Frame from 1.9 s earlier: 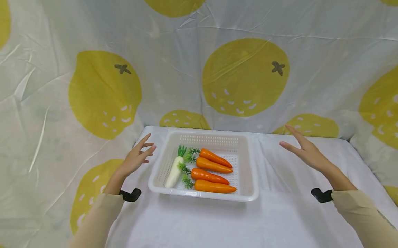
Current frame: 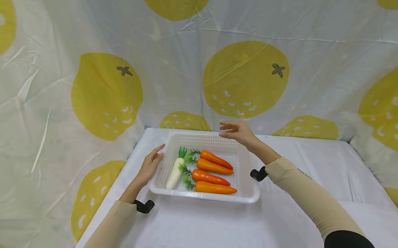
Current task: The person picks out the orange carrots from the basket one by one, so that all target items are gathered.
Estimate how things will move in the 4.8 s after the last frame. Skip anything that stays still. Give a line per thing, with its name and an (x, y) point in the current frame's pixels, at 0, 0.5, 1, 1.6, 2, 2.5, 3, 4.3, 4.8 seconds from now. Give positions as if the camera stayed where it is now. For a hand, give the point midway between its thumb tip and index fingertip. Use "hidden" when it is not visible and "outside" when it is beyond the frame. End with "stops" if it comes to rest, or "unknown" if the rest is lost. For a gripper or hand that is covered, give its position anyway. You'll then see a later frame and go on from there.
orange carrot: (215, 159) (215, 159) (215, 159) (215, 159) (214, 160) (212, 156) (212, 151) (251, 143) (275, 141)
right hand: (216, 129) (207, 140) (204, 147) (201, 154) (200, 156) (198, 152) (198, 147) (237, 140) (261, 138)

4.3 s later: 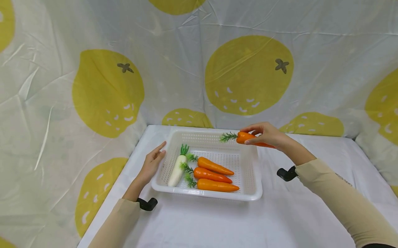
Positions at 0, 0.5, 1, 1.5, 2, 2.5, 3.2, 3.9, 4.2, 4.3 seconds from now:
orange carrot: (254, 141) (278, 139) (293, 145) (294, 154) (294, 160) (293, 161) stops
right hand: (239, 137) (263, 136) (280, 142) (281, 151) (280, 156) (278, 158) (280, 154) (269, 134) (254, 122) (250, 121)

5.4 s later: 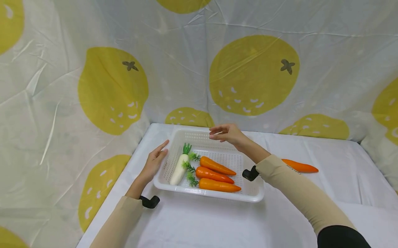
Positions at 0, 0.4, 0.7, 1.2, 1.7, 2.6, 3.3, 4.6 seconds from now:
orange carrot: (216, 166) (216, 166) (216, 166) (216, 166) (217, 166) (216, 164) (217, 154) (247, 153)
right hand: (206, 134) (202, 142) (201, 148) (200, 154) (199, 160) (198, 159) (200, 147) (230, 151)

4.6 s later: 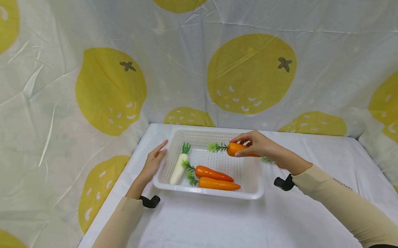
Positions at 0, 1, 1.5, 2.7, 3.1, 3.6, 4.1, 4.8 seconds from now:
orange carrot: (246, 151) (289, 161) (298, 166) (299, 177) stops
right hand: (229, 150) (271, 157) (283, 162) (284, 176) (283, 176) (287, 170) (281, 145) (246, 129)

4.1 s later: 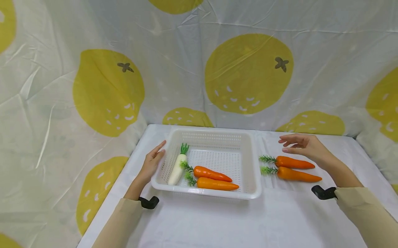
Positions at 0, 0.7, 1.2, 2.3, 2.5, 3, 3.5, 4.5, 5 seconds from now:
orange carrot: (211, 174) (211, 174) (211, 174) (211, 174) (211, 174) (211, 174) (211, 174) (209, 170) (208, 164)
right hand: (279, 145) (243, 129) (224, 128) (197, 155) (197, 157) (197, 166) (197, 171) (195, 168) (193, 162)

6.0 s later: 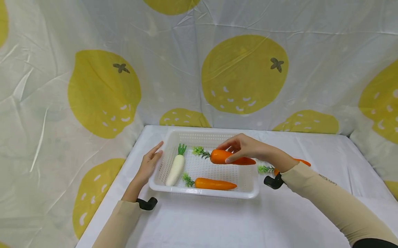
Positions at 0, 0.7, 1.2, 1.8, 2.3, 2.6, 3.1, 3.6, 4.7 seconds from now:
orange carrot: (231, 158) (256, 161) (271, 164) (291, 175) (298, 187) (299, 188) (297, 190) stops
right hand: (217, 157) (242, 159) (257, 163) (278, 173) (284, 184) (286, 186) (284, 187) (287, 186) (257, 147)

